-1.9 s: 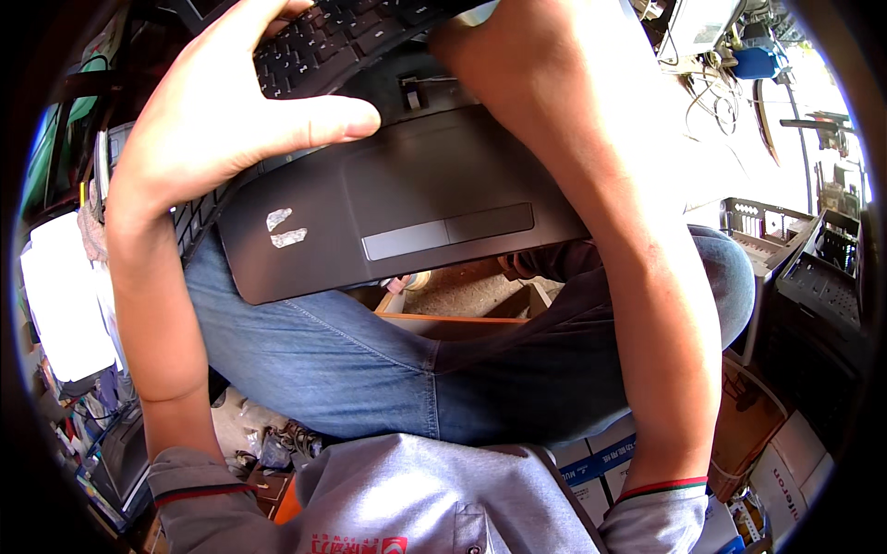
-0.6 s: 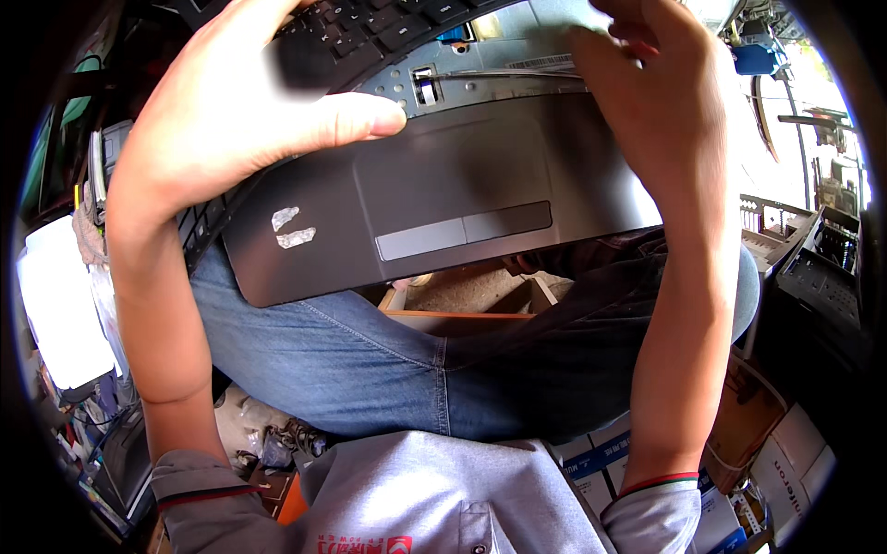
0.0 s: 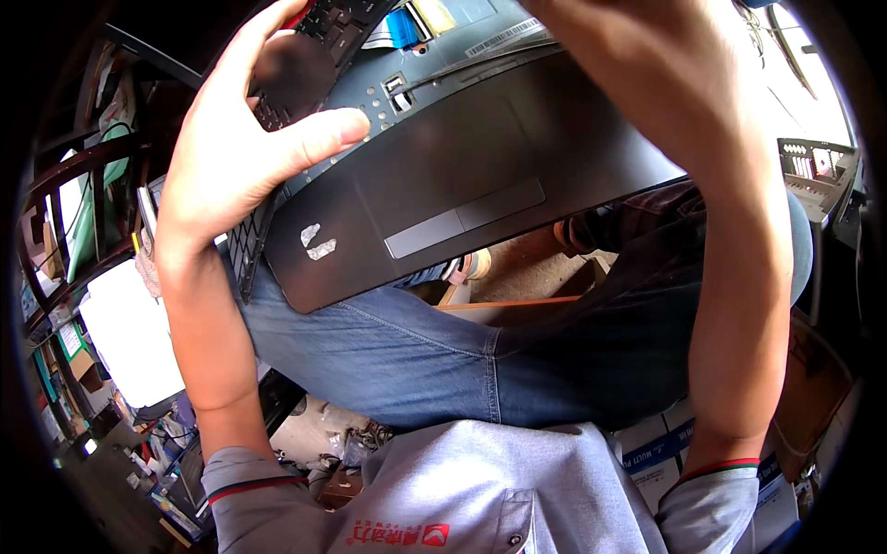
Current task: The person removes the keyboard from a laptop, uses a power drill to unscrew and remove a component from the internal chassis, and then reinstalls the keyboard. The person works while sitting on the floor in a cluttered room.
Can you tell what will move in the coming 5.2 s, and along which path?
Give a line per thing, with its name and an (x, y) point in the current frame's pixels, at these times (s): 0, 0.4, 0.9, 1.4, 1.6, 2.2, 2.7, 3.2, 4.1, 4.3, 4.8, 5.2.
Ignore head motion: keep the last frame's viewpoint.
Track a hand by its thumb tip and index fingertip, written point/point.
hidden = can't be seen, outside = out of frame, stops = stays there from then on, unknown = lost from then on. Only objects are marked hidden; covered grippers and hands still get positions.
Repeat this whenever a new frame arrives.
black laptop keyboard: (312, 58) (317, 68) (315, 83) (295, 98) (293, 101) (304, 89) (298, 88) (295, 92) (297, 92) (296, 94) (300, 94) (307, 89)
left hand: (359, 122)/outside (352, 130)/(309, 0) (528, 252)/(427, 109) (546, 165)/(389, 26) (541, 133)/(384, 29) (538, 108)/(403, 23) (532, 90)/(405, 20) (523, 91)/(407, 16) (501, 93)/(408, 16) (500, 95)/(411, 15) (502, 103)/(408, 12) (524, 104)/(406, 16)
right hand: (521, 3)/(529, 11) outside outside outside outside outside outside outside outside outside outside outside

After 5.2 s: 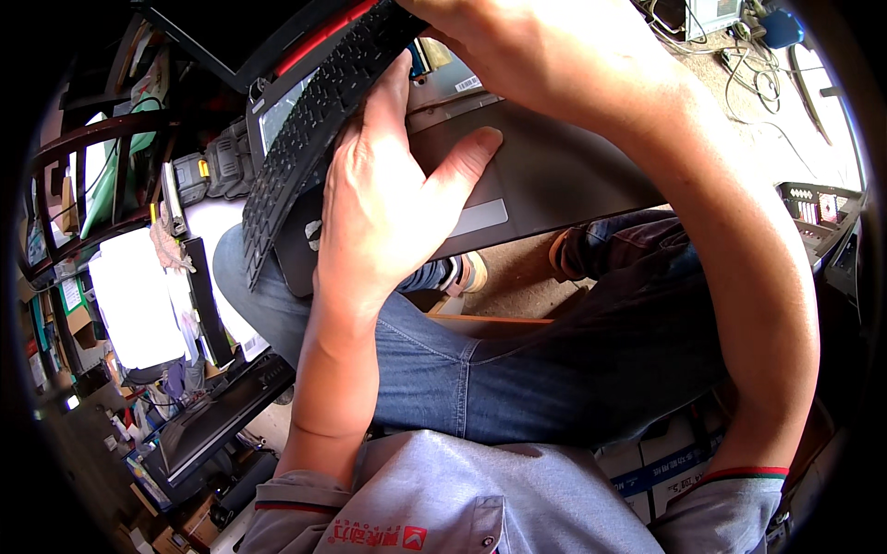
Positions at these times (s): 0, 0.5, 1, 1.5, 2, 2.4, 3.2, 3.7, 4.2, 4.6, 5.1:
black laptop keyboard: (316, 114) (327, 112) (331, 108) (331, 107) (343, 98) (340, 104) (361, 128) (358, 136) (400, 82) (399, 89) (398, 91)
metal tweezers: (457, 98) (457, 98) (457, 98) (457, 98) (457, 98) (457, 98) (481, 110) outside outside outside outside
left hand: (498, 136)/(405, 52) (495, 139)/(412, 54) (484, 145)/(409, 54) (493, 146)/(411, 63) (493, 142)/(408, 57) (485, 165)/(409, 78) (320, 294)/(260, 159) (270, 281)/(238, 170) (316, 220)/(300, 95) (320, 217)/(307, 95) (333, 207)/(320, 91)
right hand: (453, 35)/(448, 9) (523, 65)/(527, 43) (476, 94)/(460, 40) (460, 100)/(438, 48) (455, 90)/(445, 52) (478, 83)/(464, 63) (531, 98)/(530, 79) outside/(569, 14) (547, 14)/outside (567, 28)/outside (559, 36)/outside

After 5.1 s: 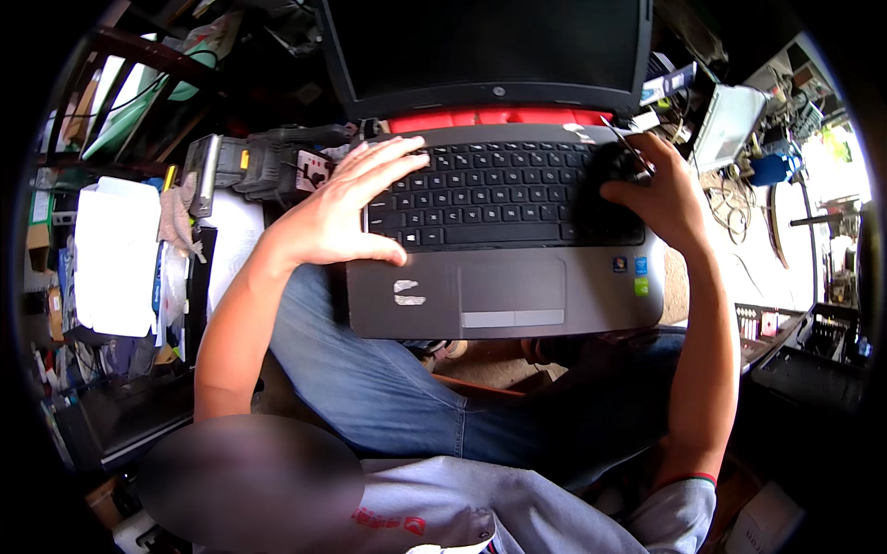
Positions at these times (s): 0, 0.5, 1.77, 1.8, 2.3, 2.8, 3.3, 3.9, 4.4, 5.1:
gray HP laptop: (502, 194) (502, 194) (502, 194) (502, 194) (502, 194) (502, 194) (502, 194) (502, 194) (496, 161) (498, 163)
metal tweezers: (626, 144) (583, 184) (644, 185) (650, 182) (694, 164) (700, 147) (704, 155) (691, 137) (673, 149) (677, 150)
black power cable with plug: hidden hidden (350, 232) (350, 232) (350, 232) (350, 232) (352, 242) (363, 235) (283, 156) (310, 152)
left hand: (396, 262)/(423, 158) (441, 290)/(433, 192) (183, 338)/(173, 333) (183, 336)/(172, 331) (320, 287)/(317, 274) (384, 256)/(377, 248) (372, 259)/(369, 255) (388, 260)/(383, 257) (351, 179)/(356, 168) (363, 169)/(365, 164)
right hand: (611, 188)/(625, 138) (592, 202)/(576, 173) (656, 189)/(647, 175) (664, 187)/(655, 173) (716, 178)/(709, 172) (715, 163)/(708, 167) (717, 166)/(712, 170) (705, 160)/(699, 171) (687, 155)/(679, 175) (686, 159)/(682, 179)

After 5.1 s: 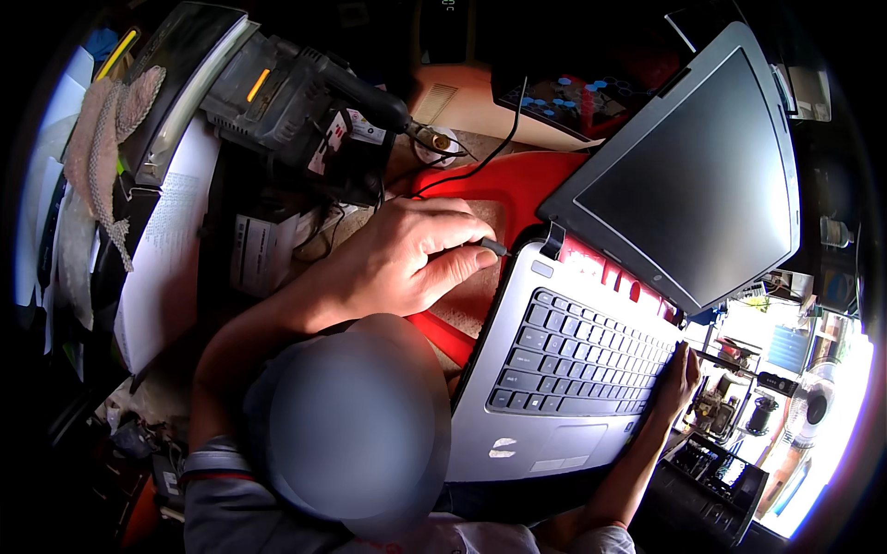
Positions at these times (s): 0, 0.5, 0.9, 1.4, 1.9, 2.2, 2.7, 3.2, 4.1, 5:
gray HP laptop: (603, 319) (594, 322) (594, 310) (599, 324) (598, 323) (598, 320) (591, 316) (577, 275) (633, 362) (637, 364)
metal tweezers: (686, 337) (687, 333) (681, 329) (693, 333) (703, 364) (716, 384) hidden hidden hidden hidden
black power cable with plug: (492, 247) (495, 249) (495, 239) (446, 273) hidden hidden hidden hidden hidden hidden
left hand: (486, 258)/(484, 245) (483, 255)/(478, 240) (487, 244)/(477, 232) (530, 229)/(495, 245) (508, 224)/(499, 223) (506, 201)/(481, 209) (524, 164)/(491, 173) (527, 149)/(478, 148) (529, 70)/(474, 98) (524, 77)/(475, 111)
right hand: (684, 340)/(669, 346) (683, 339)/(668, 352) (679, 338)/(667, 337) (696, 332)/(673, 329) (709, 370)/(691, 355) (720, 393)/(704, 374) (723, 389)/(704, 373) (718, 384)/(696, 373) (651, 424)/(647, 394) (651, 421)/(643, 398)

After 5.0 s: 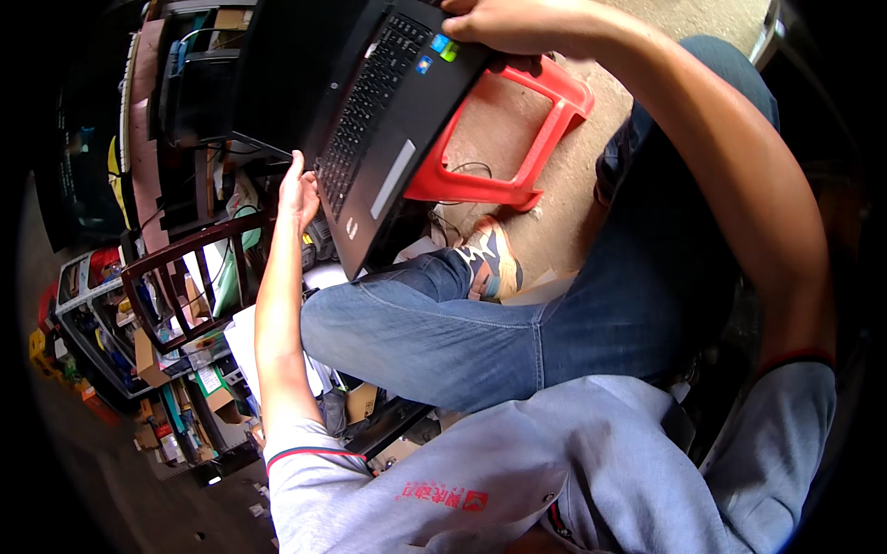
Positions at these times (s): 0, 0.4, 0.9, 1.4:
gray HP laptop: (360, 104) (364, 102) (363, 104) (384, 103)
left hand: (297, 151)/(324, 159) (300, 149)/(305, 163) (310, 175)/(323, 179) (341, 194)/(371, 182)
right hand: (463, 28)/(457, 39) (481, 51)/(480, 37) (478, 39)/(518, 62) (497, 28)/(527, 52)

